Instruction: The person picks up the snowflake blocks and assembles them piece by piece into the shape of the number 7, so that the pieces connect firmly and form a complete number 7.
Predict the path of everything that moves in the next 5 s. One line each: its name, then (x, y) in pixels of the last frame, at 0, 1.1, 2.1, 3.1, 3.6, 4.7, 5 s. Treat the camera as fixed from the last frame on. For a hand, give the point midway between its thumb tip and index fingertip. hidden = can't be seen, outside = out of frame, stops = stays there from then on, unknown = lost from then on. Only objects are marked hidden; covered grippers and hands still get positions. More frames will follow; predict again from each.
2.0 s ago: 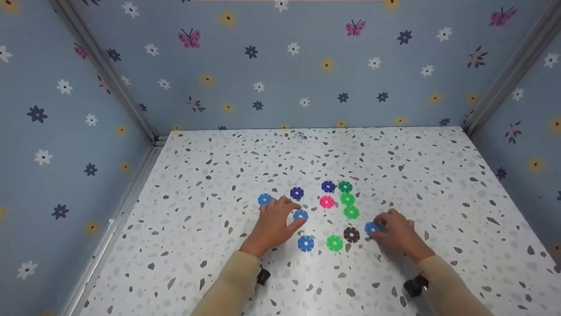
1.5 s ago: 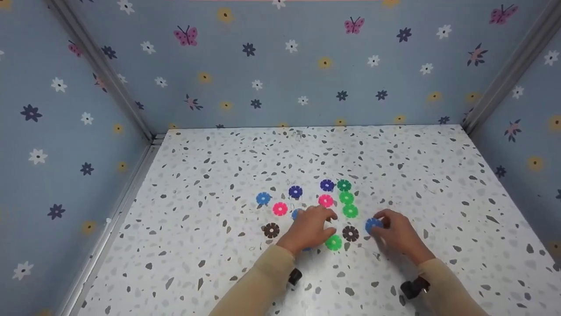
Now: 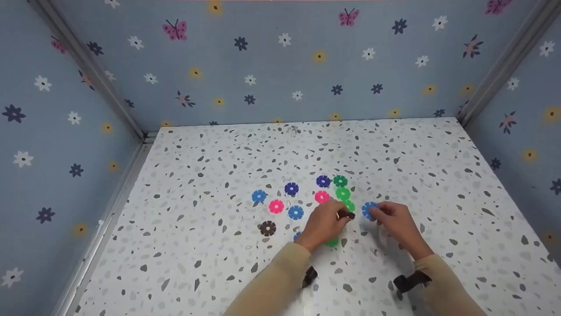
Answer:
blue snowflake block: (370, 211) (365, 205) (361, 208) (356, 209) (357, 209) (353, 210) (353, 211)
right hand: (363, 205) (360, 199) (355, 203) (351, 205) (351, 205) (348, 207) (346, 207)

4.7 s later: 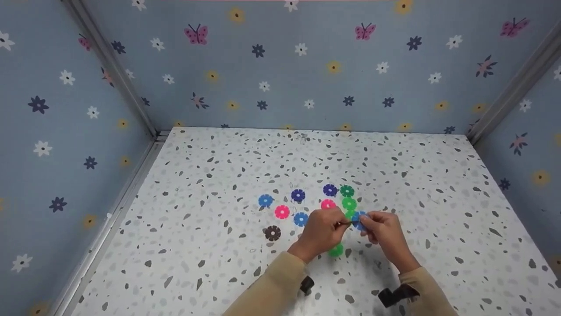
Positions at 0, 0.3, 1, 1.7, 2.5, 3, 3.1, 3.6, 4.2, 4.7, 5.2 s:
blue snowflake block: (359, 220) (359, 222) (361, 213) (367, 211) (368, 210) (369, 210) (369, 210) (370, 209) (367, 210) stops
brown snowflake block: (347, 223) (347, 225) (349, 214) (355, 214) (356, 214) (356, 214) (356, 214) (358, 212) (355, 213) stops
light green snowflake block: (336, 250) (336, 250) (336, 250) (336, 250) (336, 248) (333, 243) (334, 241) (340, 218) stops
left hand: (343, 218) (341, 219) (343, 211) (336, 230) (329, 243) (328, 237) (328, 236) (335, 217) (335, 215) (333, 216) (331, 218)
right hand: (355, 217) (352, 217) (345, 209) (347, 212) (348, 211) (349, 213) (350, 213) (351, 210) (348, 212) (347, 214) (345, 217)

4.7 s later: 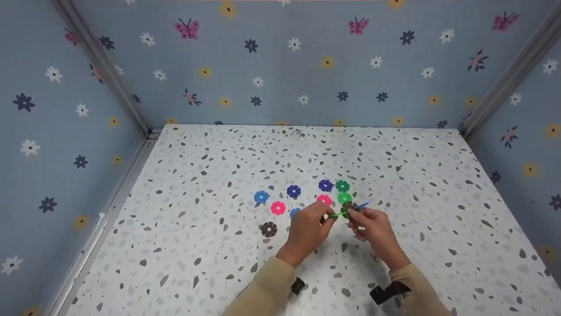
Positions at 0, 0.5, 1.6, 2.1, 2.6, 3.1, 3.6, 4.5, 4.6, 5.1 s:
blue snowflake block: hidden hidden hidden hidden hidden (303, 240) (304, 241) (319, 222) stops
left hand: (329, 211) (327, 213) (325, 212) (328, 210) (314, 215) (299, 235) (299, 237) (315, 218) stops

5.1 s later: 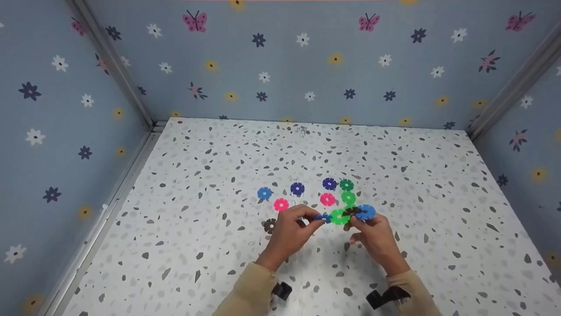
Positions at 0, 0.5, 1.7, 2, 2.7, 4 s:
blue snowflake block: (366, 212) (367, 213) (362, 212) (362, 211) (369, 214) (377, 207)
brown snowflake block: (352, 212) (355, 216) (351, 215) (351, 214) (356, 221) (365, 212)
light green snowflake block: (339, 217) (343, 221) (338, 223) (338, 221) (344, 223) (352, 214)
blue snowflake block: (323, 218) (326, 224) (327, 225) (326, 225) (332, 226) (339, 220)
left hand: (318, 216) (321, 222) (319, 225) (320, 225) (320, 213) (268, 219)
right hand: (343, 212) (341, 210) (335, 210) (335, 209) (326, 218) (336, 212)

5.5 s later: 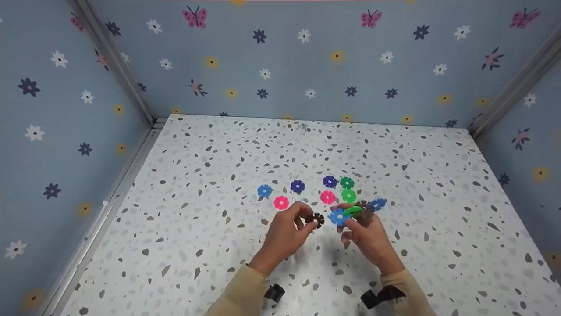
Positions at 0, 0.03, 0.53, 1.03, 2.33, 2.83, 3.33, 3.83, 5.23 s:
blue snowflake block: (376, 205) (376, 204) (374, 205) (376, 206) (370, 208) (376, 203) (378, 205) (379, 206) (389, 204)
brown snowflake block: (364, 210) (364, 210) (361, 211) (363, 212) (358, 214) (364, 208) (366, 210) (367, 212) (377, 207)
light green snowflake block: (352, 212) (352, 211) (349, 213) (351, 214) (346, 216) (353, 210) (353, 211) (355, 214) (366, 212)
blue snowflake block: (339, 217) (339, 217) (338, 219) (339, 221) (333, 223) (341, 219) (341, 218) (342, 219) (353, 214)
brown snowflake block: (316, 220) (317, 220) (321, 223) (323, 223) (321, 224) (330, 221) (330, 220) (332, 222) (340, 221)
blue snowflake block: (300, 209) (300, 209) (300, 209) (300, 209) (300, 209) (300, 209) (302, 209) (304, 215) (316, 221)
left hand: (309, 214) (309, 215) (316, 218) (318, 220) (315, 225) (301, 213) (297, 204) (299, 210) (311, 219)

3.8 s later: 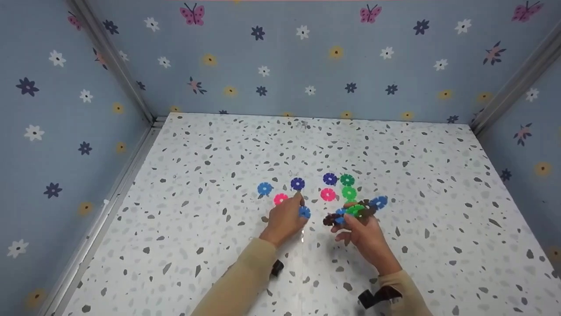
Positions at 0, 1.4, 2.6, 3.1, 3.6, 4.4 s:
blue snowflake block: (379, 203) (388, 200) (387, 200) (386, 198) stops
brown snowflake block: (366, 209) (377, 204) (375, 203) (374, 203) (374, 197) (372, 202)
blue snowflake block: (342, 216) (352, 211) (350, 211) (350, 213) (351, 209) (349, 214)
blue snowflake block: (304, 212) (316, 219) (324, 221) (326, 225) stops
left hand: (299, 207) (311, 216) (319, 221) (320, 225) (323, 224) (324, 228)

